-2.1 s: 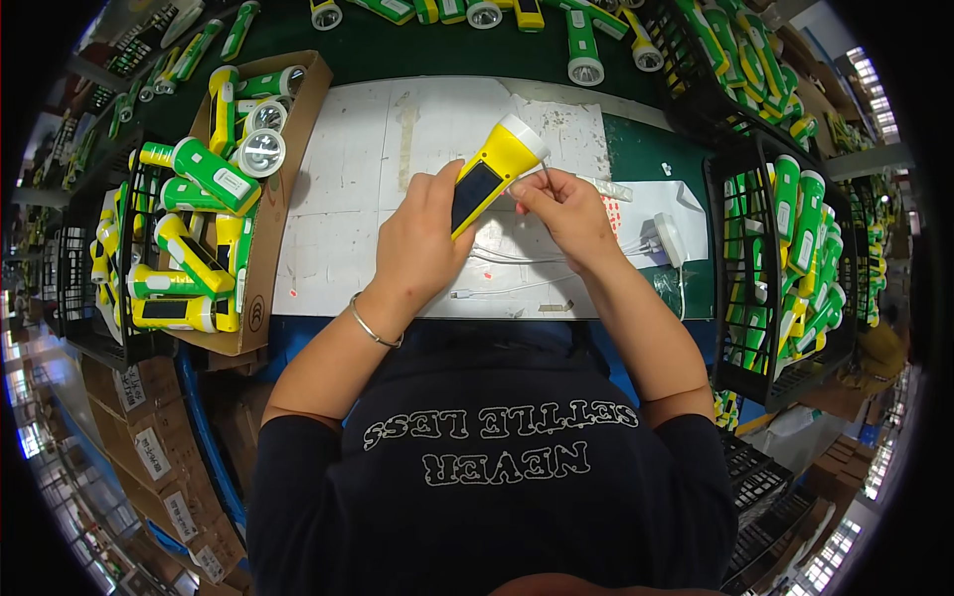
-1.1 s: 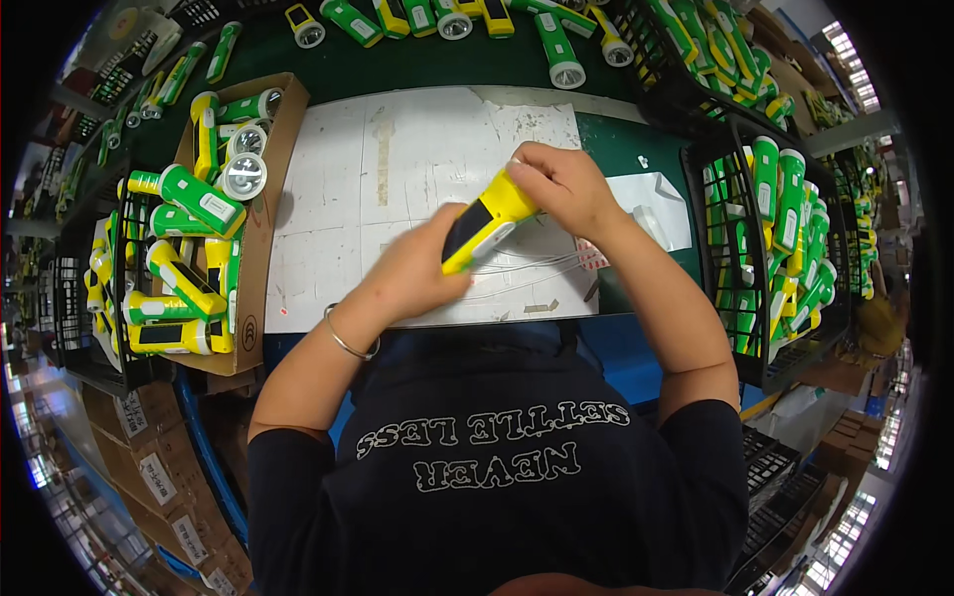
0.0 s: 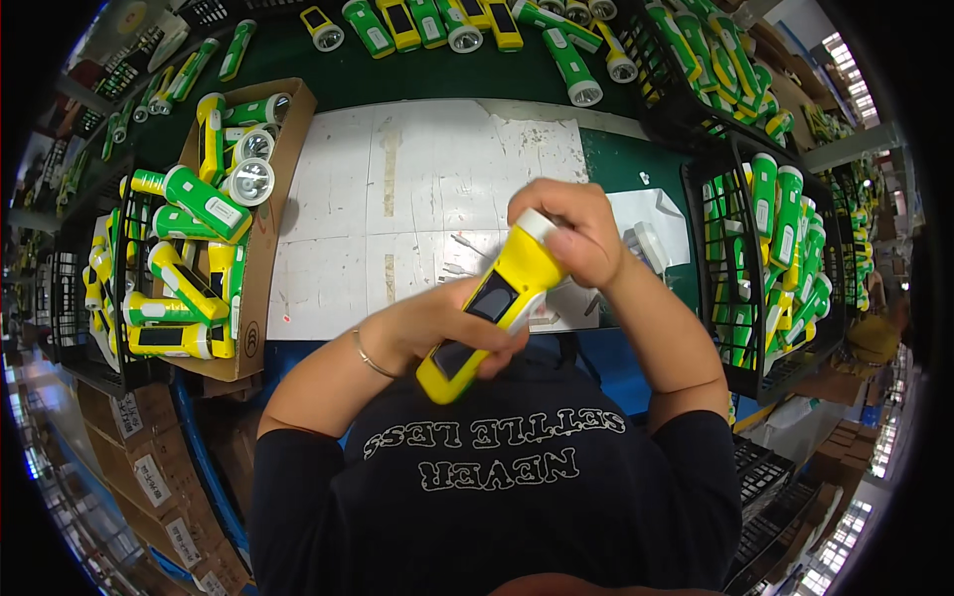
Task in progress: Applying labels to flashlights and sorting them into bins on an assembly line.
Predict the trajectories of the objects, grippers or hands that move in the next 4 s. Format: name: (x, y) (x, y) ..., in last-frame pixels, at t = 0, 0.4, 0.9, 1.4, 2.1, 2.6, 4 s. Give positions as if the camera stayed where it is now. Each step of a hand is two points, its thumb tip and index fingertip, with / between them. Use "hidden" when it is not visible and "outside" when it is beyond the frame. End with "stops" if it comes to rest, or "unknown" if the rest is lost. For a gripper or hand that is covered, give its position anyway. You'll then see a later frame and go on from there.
green and yellow flashlight: (492, 305) (492, 273) (478, 250) (468, 227) (520, 217) (816, 226) (804, 226)
green and yellow flashlight: (571, 67) (571, 67) (571, 67) (571, 67) (571, 67) (571, 67) (450, 243)
left hand: (504, 326)/(521, 292) (508, 303)/(492, 263) (463, 215)/(498, 223) (462, 192)/(485, 205) (501, 182)/(523, 186) (482, 181)/(505, 166) (451, 198)/(481, 213)
right hand: (534, 228)/(517, 219) (516, 202)/(512, 212) (736, 393)/(757, 345) (532, 316)/(563, 287) (508, 281)/(519, 280) (798, 228)/(807, 255) (529, 201)/(517, 215)

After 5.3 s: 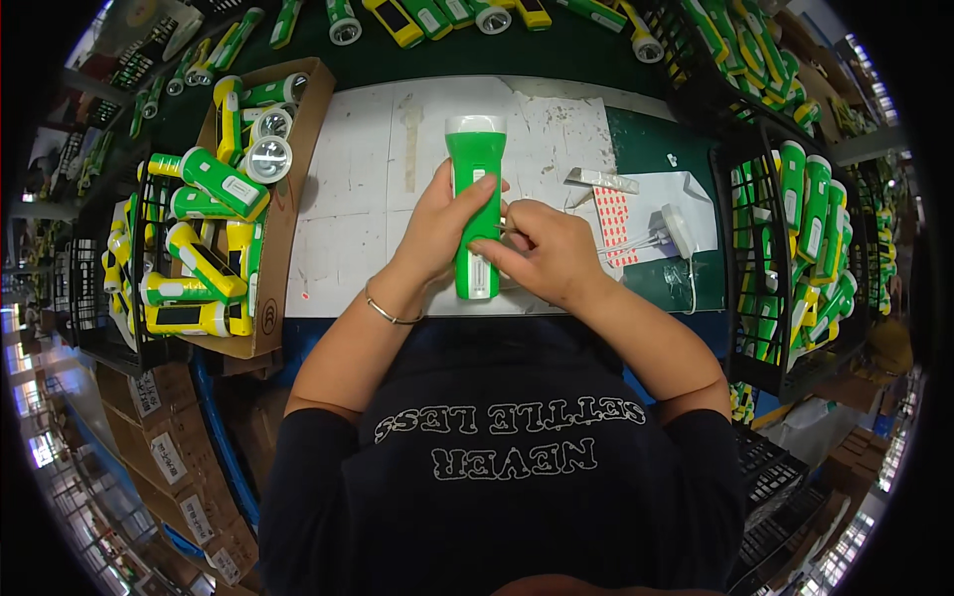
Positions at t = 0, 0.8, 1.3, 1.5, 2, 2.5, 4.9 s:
green and yellow flashlight: (477, 206) (482, 215) (462, 207) (478, 210) (474, 202) (479, 207) (843, 267)
white multi-head charging cable: (626, 247) (626, 247) (533, 229) (541, 221) (543, 228) (546, 234) (530, 255)
left hand: (486, 172)/(489, 164) (434, 267)/(434, 224) (477, 230)/(452, 172) (494, 234)/(470, 173) (481, 227)/(462, 160) (485, 231)/(468, 165) unknown
right hand: (484, 242)/(531, 242) (532, 232)/(520, 161) (502, 205)/(509, 200) (509, 206)/(516, 207) (506, 212)/(514, 215) (510, 218)/(520, 222) (822, 255)/(852, 240)

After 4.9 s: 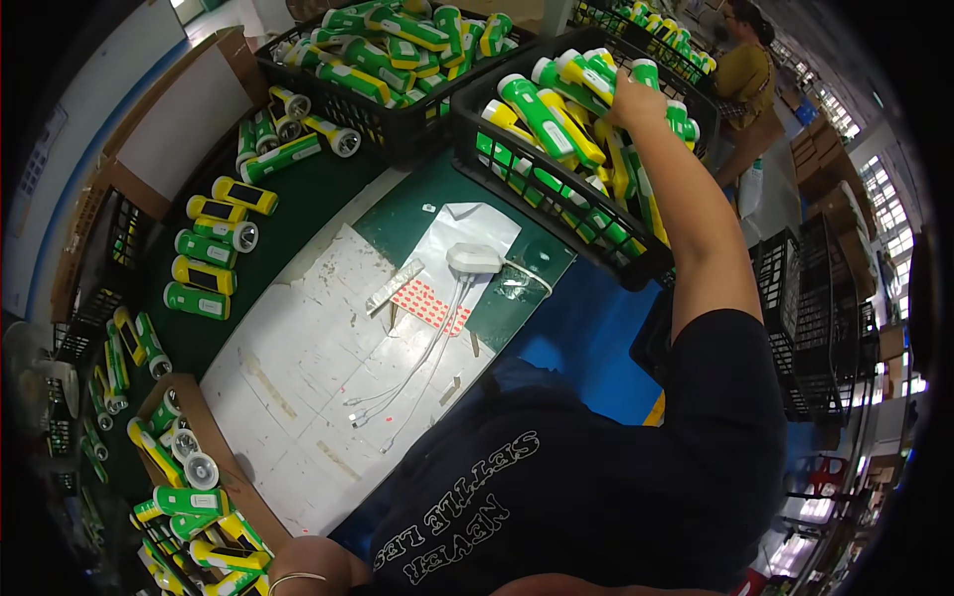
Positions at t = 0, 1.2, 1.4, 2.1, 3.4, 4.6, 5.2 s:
green and yellow flashlight: (244, 195) (244, 195) (248, 193) (315, 366) (308, 391) (315, 399) (316, 373)
white multi-head charging cable: (414, 365) (414, 365) (414, 365) (414, 365) (414, 365) (414, 365) (385, 353)
right hand: (611, 115)/(620, 72) (284, 215)/(280, 179) (273, 218)/(285, 192) (382, 384)/(370, 388) (432, 468)/(439, 451) (349, 387)/(313, 347) (343, 368)/(352, 363)

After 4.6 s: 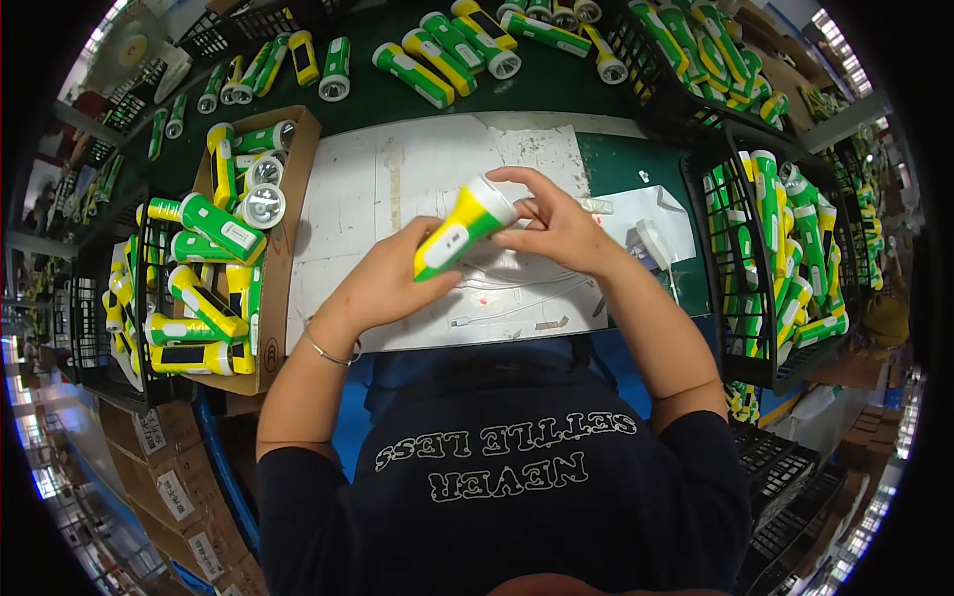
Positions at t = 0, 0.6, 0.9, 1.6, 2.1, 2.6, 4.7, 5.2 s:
green and yellow flashlight: (464, 228) (472, 211) (477, 210) (520, 198) (812, 257) (818, 240) hidden hidden
green and yellow flashlight: (413, 74) (413, 74) (413, 74) (413, 74) (429, 76) (438, 97) (456, 232) (461, 240)
white multi-head charging cable: (529, 282) (529, 248) (530, 252) (530, 278) stops
left hand: (451, 279)/(444, 231) (476, 258)/(450, 210) (470, 251)/(449, 200) (497, 210)/(504, 181) (466, 127)/(435, 88) (433, 93)/(436, 84) (470, 207)/(474, 197) (405, 298)/(401, 259)
right hand: (499, 246)/(489, 188) (495, 227)/(501, 230) (495, 228)/(504, 235) (509, 276)/(526, 259) (786, 259)/(796, 275) (815, 249)/(820, 252) (500, 217)/(542, 233) (526, 257)/(514, 187)

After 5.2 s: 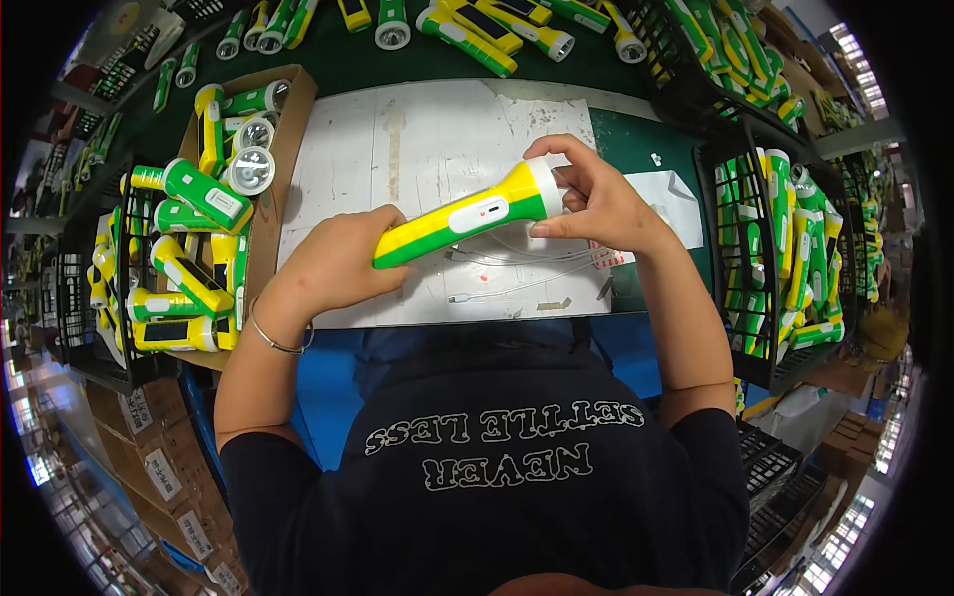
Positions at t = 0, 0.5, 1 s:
green and yellow flashlight: (468, 216) (454, 192) (491, 199)
white multi-head charging cable: (529, 256) (513, 241) (555, 223)
left hand: (402, 274)/(398, 232) (418, 265)/(457, 194) (466, 270)/(480, 189)
right hand: (536, 238)/(527, 162) (490, 213)/(494, 201) (522, 199)/(525, 203)

